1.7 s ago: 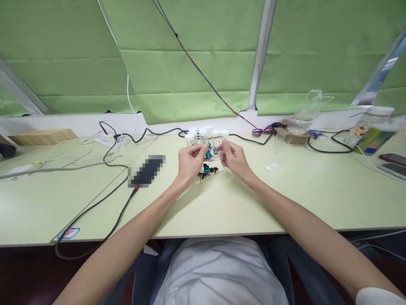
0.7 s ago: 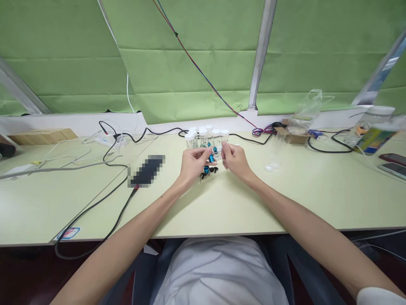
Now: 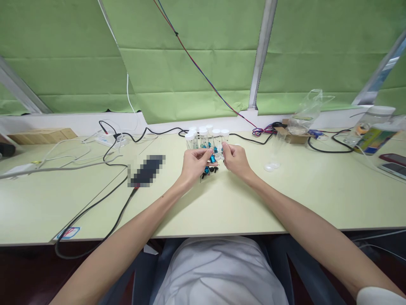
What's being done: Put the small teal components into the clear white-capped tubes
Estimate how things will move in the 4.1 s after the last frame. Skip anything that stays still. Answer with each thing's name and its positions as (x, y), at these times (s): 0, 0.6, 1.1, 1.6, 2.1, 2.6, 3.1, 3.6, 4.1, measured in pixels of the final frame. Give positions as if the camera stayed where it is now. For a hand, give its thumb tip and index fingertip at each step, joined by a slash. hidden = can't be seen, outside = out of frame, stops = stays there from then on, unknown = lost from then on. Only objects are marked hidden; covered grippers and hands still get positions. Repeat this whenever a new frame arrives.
left hand: (218, 148)/(216, 156) (217, 148)/(215, 155) (216, 146)/(215, 154) (215, 146)/(213, 155) (224, 156)/(220, 159) (224, 160)/(221, 160) (223, 159)/(221, 161) (215, 149)/(216, 153) (215, 147)/(214, 152)
right hand: (221, 141)/(228, 159) (223, 140)/(224, 157) (218, 141)/(221, 155) (235, 134)/(235, 148) (223, 156)/(227, 164) (227, 161)/(230, 162) (227, 161)/(230, 163) (224, 142)/(227, 155) (220, 145)/(225, 158)

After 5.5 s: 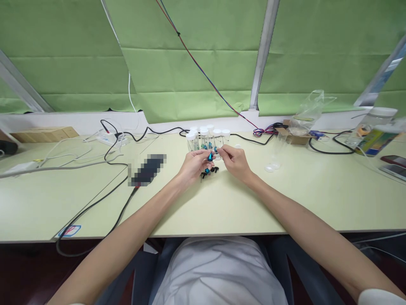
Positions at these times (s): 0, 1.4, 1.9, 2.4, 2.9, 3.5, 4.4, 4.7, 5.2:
left hand: (214, 153)/(214, 154) (218, 150)/(214, 154) (217, 148)/(213, 153) (215, 147)/(212, 152) (221, 155)/(219, 158) (222, 156)/(219, 159) (222, 153)/(221, 159) (225, 157)/(224, 158) (220, 154)/(221, 153)
right hand: (218, 148)/(225, 160) (218, 143)/(225, 159) (220, 142)/(223, 157) (227, 143)/(230, 156) (223, 161)/(225, 166) (223, 163)/(223, 166) (220, 169)/(217, 174) (222, 170)/(223, 172) (221, 167)/(218, 169)

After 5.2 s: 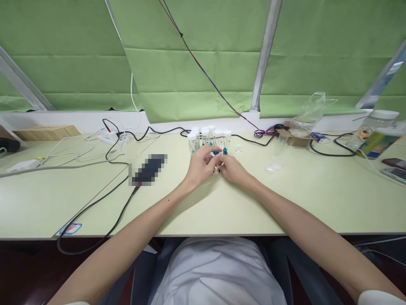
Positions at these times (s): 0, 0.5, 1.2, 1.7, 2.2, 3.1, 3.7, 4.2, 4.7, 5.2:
left hand: (221, 155)/(222, 153) (217, 153)/(220, 151) (218, 150)/(217, 149) stops
right hand: (221, 167)/(218, 169) (221, 158)/(220, 161) (218, 154)/(215, 157) (216, 151)/(217, 155) stops

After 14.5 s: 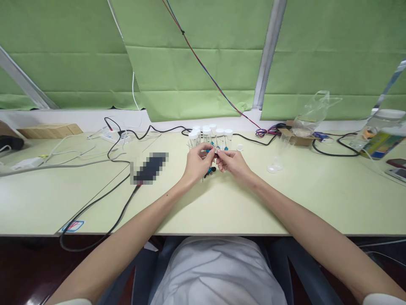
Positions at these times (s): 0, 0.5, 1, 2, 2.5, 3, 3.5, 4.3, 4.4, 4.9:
left hand: (218, 150)/(215, 153) (218, 150)/(216, 152) (216, 150)/(214, 151) (215, 149)/(213, 149) (215, 149)/(214, 148) (214, 152)/(214, 149) (216, 152)/(216, 150) (215, 147)/(214, 148) (215, 148)/(214, 147) (214, 148)/(213, 144)

